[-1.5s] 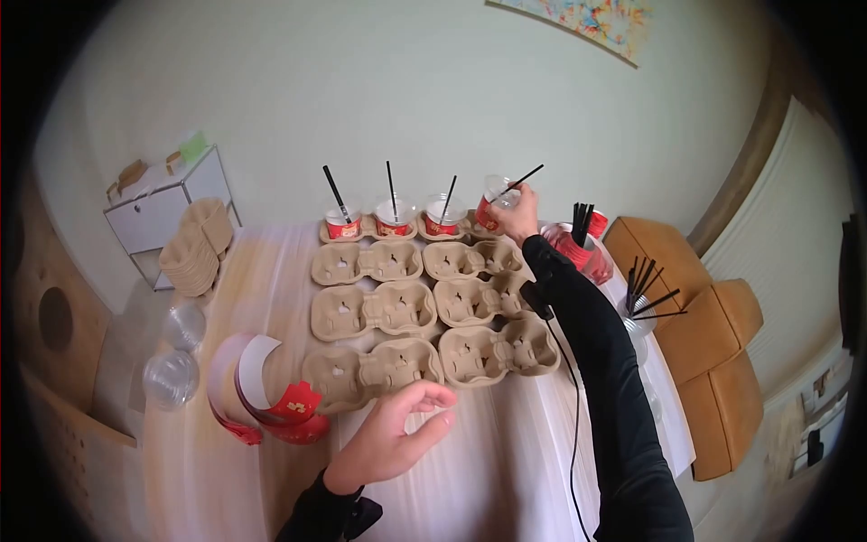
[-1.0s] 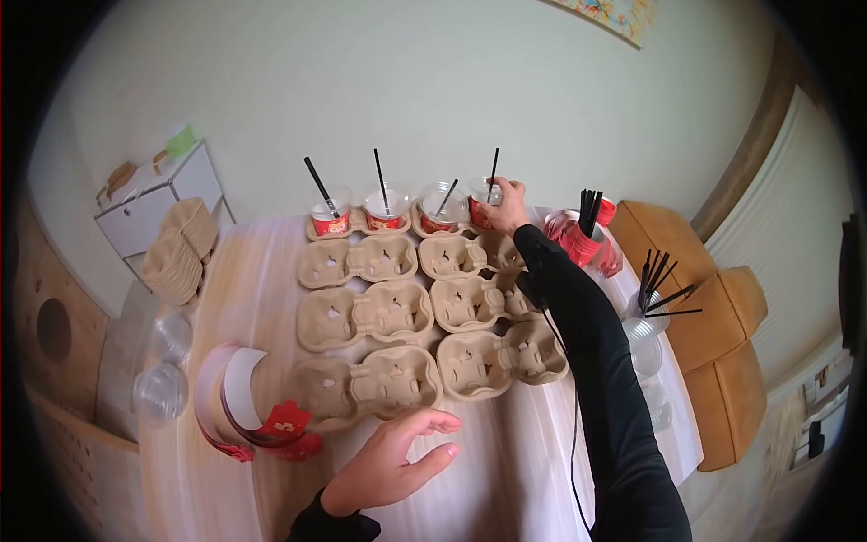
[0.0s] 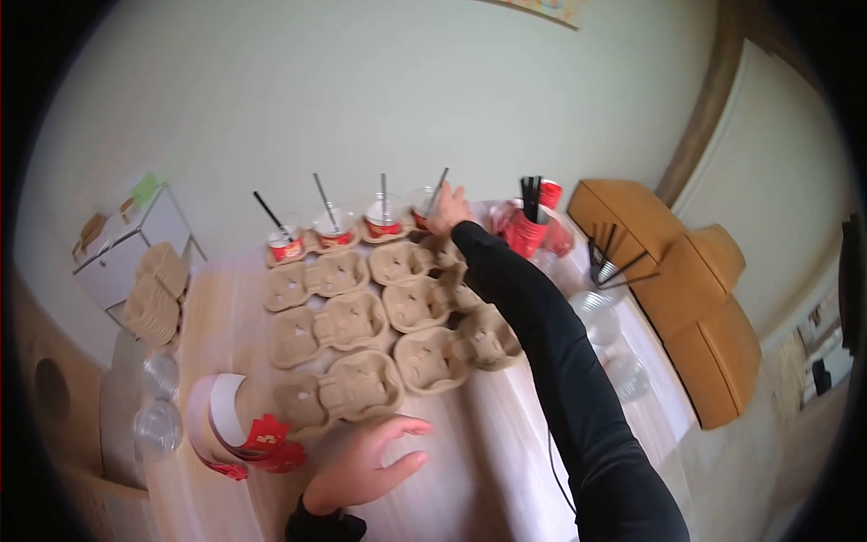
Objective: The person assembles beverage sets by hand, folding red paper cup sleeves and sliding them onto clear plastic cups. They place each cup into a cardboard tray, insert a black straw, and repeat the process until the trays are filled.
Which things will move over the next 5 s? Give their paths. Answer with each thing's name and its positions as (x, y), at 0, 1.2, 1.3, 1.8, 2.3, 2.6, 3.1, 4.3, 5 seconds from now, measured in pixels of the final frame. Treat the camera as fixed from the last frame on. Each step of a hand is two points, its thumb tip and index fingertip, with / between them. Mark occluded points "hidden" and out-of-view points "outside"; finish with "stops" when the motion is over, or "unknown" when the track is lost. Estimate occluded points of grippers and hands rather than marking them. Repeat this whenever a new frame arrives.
clear plastic cup: hidden (518, 482) (511, 480) (434, 468) (458, 482) (467, 505) (453, 484) (436, 474) (425, 477)
clear plastic lid: hidden hidden hidden (622, 373) (631, 408) (484, 513) (460, 480) (441, 470) (430, 471)
black straw: hidden hidden hidden hidden hidden hidden hidden (622, 250) (429, 447)
left hand: (420, 458)/(428, 428) (517, 502)/(490, 439) (517, 502)/(484, 433) (460, 504)/(420, 431) (477, 521)/(449, 445) (496, 538)/(480, 470) (481, 511)/(446, 459) (464, 512)/(432, 445) (456, 500)/(407, 428)
right hand: (425, 222)/(443, 187) (535, 509)/(524, 390) (536, 534)/(520, 422) (617, 379)/(626, 347) (619, 417)/(617, 362) outside/(451, 496) (540, 453)/(566, 376) (622, 226)/(622, 227) (430, 507)/(408, 445)

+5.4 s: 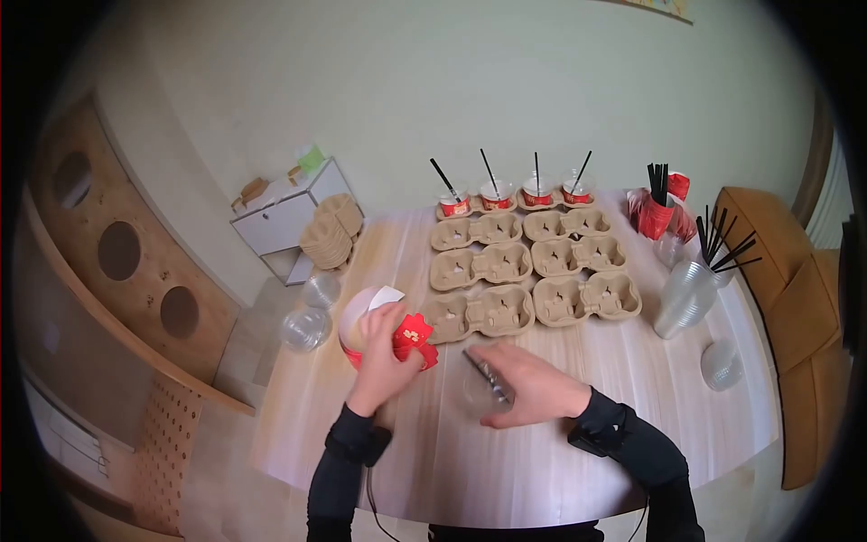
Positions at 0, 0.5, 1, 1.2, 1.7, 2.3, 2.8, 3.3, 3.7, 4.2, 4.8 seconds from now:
clear plastic cup: (488, 386) (482, 397) (482, 397) (482, 397) (482, 397) (482, 397) (482, 397) (470, 395) (542, 285) (500, 333) (475, 317)
clear plastic lid: (489, 379) (482, 394) (482, 394) (482, 394) (482, 394) (482, 394) (482, 394) (470, 390) (569, 274) (510, 325) (478, 291)
black straw: (486, 375) (475, 390) (475, 390) (475, 390) (475, 390) (475, 390) (475, 390) (526, 335) (581, 265) (520, 294) (470, 253)
red paper cup sleeve: (405, 332) (389, 274) (507, 298) (503, 314) (467, 328) (460, 338) (454, 311) (404, 286) (480, 326) (481, 344) (471, 331)
left hand: (424, 355)/(409, 306) (391, 293)/(391, 296) (366, 323)/(348, 284) (427, 299)/(439, 273) (427, 316)/(442, 317) (436, 321)/(443, 328) (441, 312)/(421, 267) (401, 287)/(418, 266) (483, 337)/(489, 299) (503, 369)/(511, 331) (466, 321)/(490, 299)
right hand: (488, 419)/(476, 347) (510, 343)/(519, 276) (548, 301)/(602, 232) (555, 309)/(598, 238) (502, 358)/(491, 310) (490, 369)/(463, 341) (470, 375)/(508, 272) (478, 430)/(461, 365) (559, 306)/(571, 230) (502, 362)/(493, 287) (499, 324)/(500, 280)

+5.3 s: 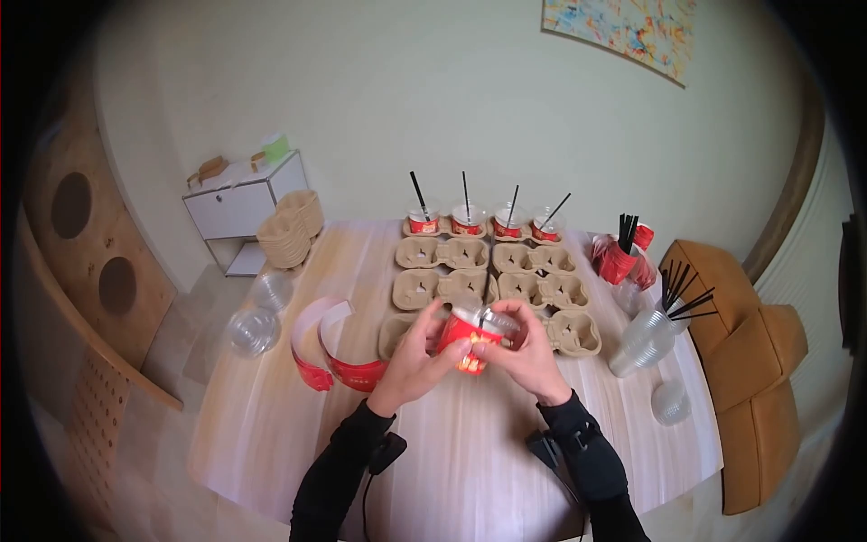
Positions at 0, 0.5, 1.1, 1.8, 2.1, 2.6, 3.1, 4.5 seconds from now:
clear plastic cup: (474, 339) (420, 235) (417, 245) stops
clear plastic lid: (484, 318) (421, 223) (417, 236) stops
black straw: (486, 282) (420, 200) (414, 214) stops
red paper cup sleeve: (469, 346) (420, 244) (415, 254) stops
clear plastic cup: hidden hidden hidden (645, 337) (665, 319) (531, 408) stops
clear plastic lid: hidden hidden hidden hidden hidden hidden (671, 396) (532, 400)
left hand: (467, 348)/(447, 305) (462, 345)/(441, 298) (461, 345)/(444, 299) (483, 367)/(480, 331) (488, 371)/(482, 329) (532, 437)/(528, 370) stops
right hand: (476, 346)/(493, 307) (417, 245)/(432, 209) (413, 261)/(426, 222) (645, 361)/(636, 306) (660, 333)/(653, 273) (620, 396)/(623, 369) (674, 391)/(681, 378) (710, 310)/(725, 306)

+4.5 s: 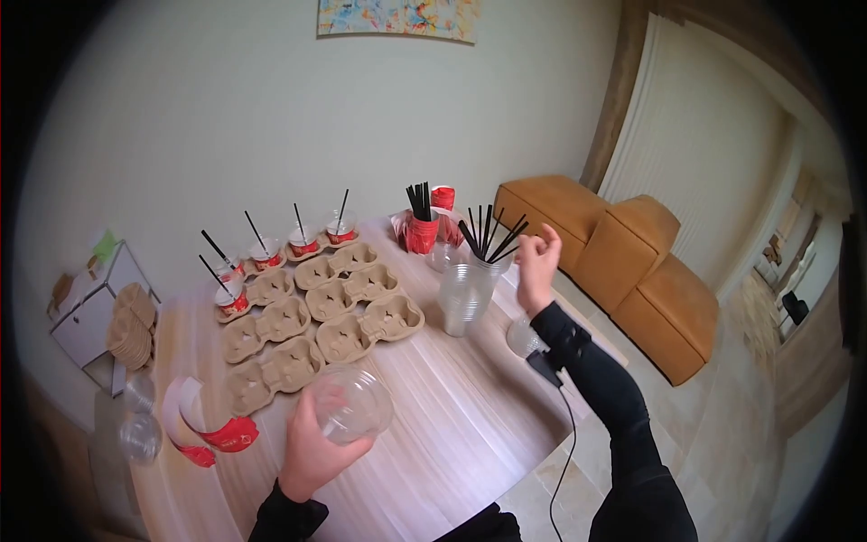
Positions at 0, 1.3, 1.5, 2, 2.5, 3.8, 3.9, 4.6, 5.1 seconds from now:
clear plastic cup: (348, 406) (305, 407) (303, 440) (308, 453) stops
clear plastic lid: (352, 401) (311, 398) (302, 435) (306, 451) stops
black straw: (505, 253) (313, 358) (296, 426) (306, 449) stops
red paper cup sleeve: (222, 435) (222, 435) (229, 434) (208, 421) (248, 372) (279, 397) (281, 402) (282, 403) (274, 382)
left hand: (370, 435)/(329, 379) (318, 437)/(282, 380) (236, 430)/(220, 406) (195, 437)/(183, 437) (266, 383)/(254, 369) (233, 385)/(247, 392) (227, 381)/(246, 393) (235, 375)/(241, 394) (268, 389)/(222, 345)
right hand: (520, 238)/(539, 226) (313, 426)/(288, 355) (320, 461)/(273, 408) (339, 458)/(289, 373) (287, 410)/(261, 350) (292, 411)/(262, 382) (292, 419)/(254, 398) (290, 423)/(249, 406) (281, 420)/(262, 359)

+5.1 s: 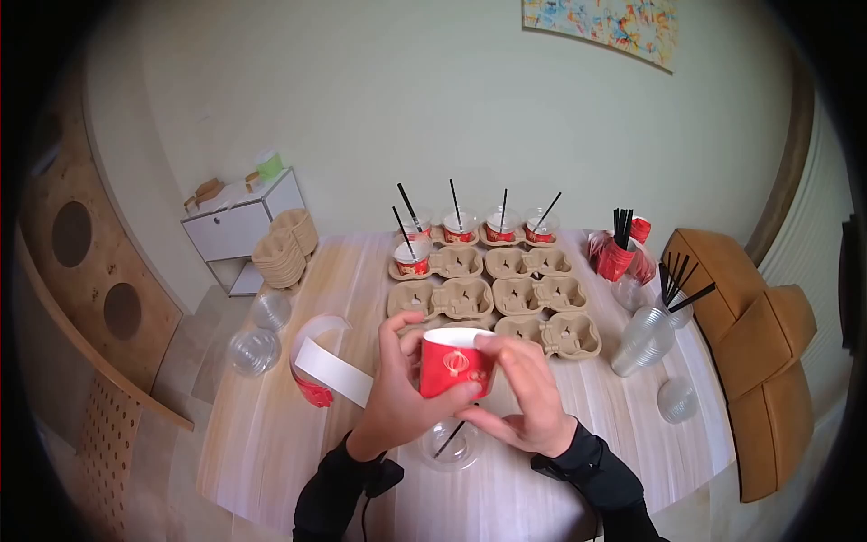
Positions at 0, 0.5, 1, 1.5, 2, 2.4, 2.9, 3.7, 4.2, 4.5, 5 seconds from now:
clear plastic cup: (451, 442) (449, 436) (516, 345) (474, 385) (459, 366) (459, 363) (474, 376) (469, 250) (458, 254) stops
clear plastic lid: (451, 439) (451, 433) (542, 335) (489, 368) (467, 334) (466, 332) (478, 338) (473, 236) (457, 247) stops
black straw: (450, 439) (457, 430) (553, 324) (518, 346) (487, 303) (485, 301) (497, 302) (486, 218) (466, 233) stops
red paper cup sleeve: (457, 364) (372, 320) (416, 335) (460, 394) (454, 380) (456, 377) (472, 388) (463, 261) stops
left hand: (465, 376)/(426, 314) (337, 309)/(388, 289) (406, 337)/(412, 300) (474, 406)/(482, 367) (452, 369)/(473, 342) (453, 361)/(444, 314) (460, 430)/(449, 317) (465, 434)/(469, 371) (473, 435)/(477, 384) (477, 439)/(480, 388) (491, 457)/(496, 404)
right hand: (463, 410)/(490, 351) (467, 477)/(443, 394) (520, 380)/(525, 294) (485, 409)/(484, 325) (482, 370)/(485, 326) (464, 418)/(487, 318) (491, 425)/(501, 324) (462, 257)/(485, 228) (452, 265)/(466, 238) (475, 269)/(483, 233) (644, 355)/(631, 299)

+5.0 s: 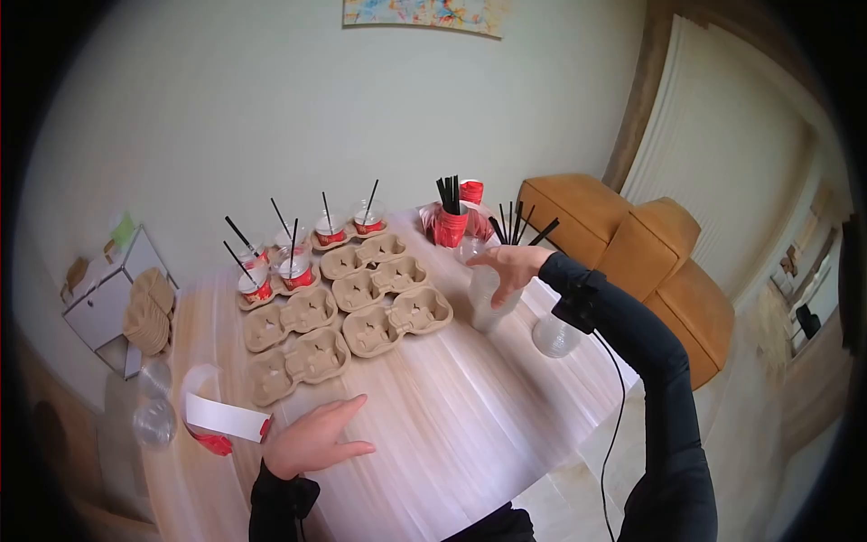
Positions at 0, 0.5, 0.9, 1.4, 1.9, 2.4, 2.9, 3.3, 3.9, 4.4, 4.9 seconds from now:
clear plastic cup: (494, 287) (443, 323) (386, 397) (392, 408) (394, 419) (387, 414) (394, 410) (382, 405) (356, 389) (335, 412) (335, 436)
clear plastic lid: hidden hidden hidden (566, 316) (400, 411) (393, 408) (401, 405) (386, 399) (358, 383) (336, 406) (335, 430)
black straw: hidden hidden hidden hidden hidden hidden hidden (497, 231) (442, 298) (333, 380) (328, 431)
red paper cup sleeve: (228, 419) (228, 419) (228, 419) (228, 419) (228, 419) (228, 419) (228, 419) (228, 419) (228, 419) (228, 419) (214, 404)
left hand: (373, 448)/(360, 397) (412, 410)/(377, 352) (408, 424)/(374, 367) (412, 440)/(385, 375) (424, 447)/(403, 390) (408, 424)/(381, 387) (418, 427)/(383, 379) (404, 431)/(364, 372) (391, 416)/(344, 354) (356, 438)/(309, 384) (246, 451)/(222, 422)
right hand: (496, 306)/(467, 258) (443, 347)/(435, 261) (521, 340)/(520, 307) (551, 332)/(555, 296) (409, 473)/(371, 402) (372, 442)/(373, 370) (397, 425)/(387, 355) (499, 240)/(502, 229) (469, 265)/(453, 273) (338, 446)/(311, 369) (362, 469)/(315, 401)

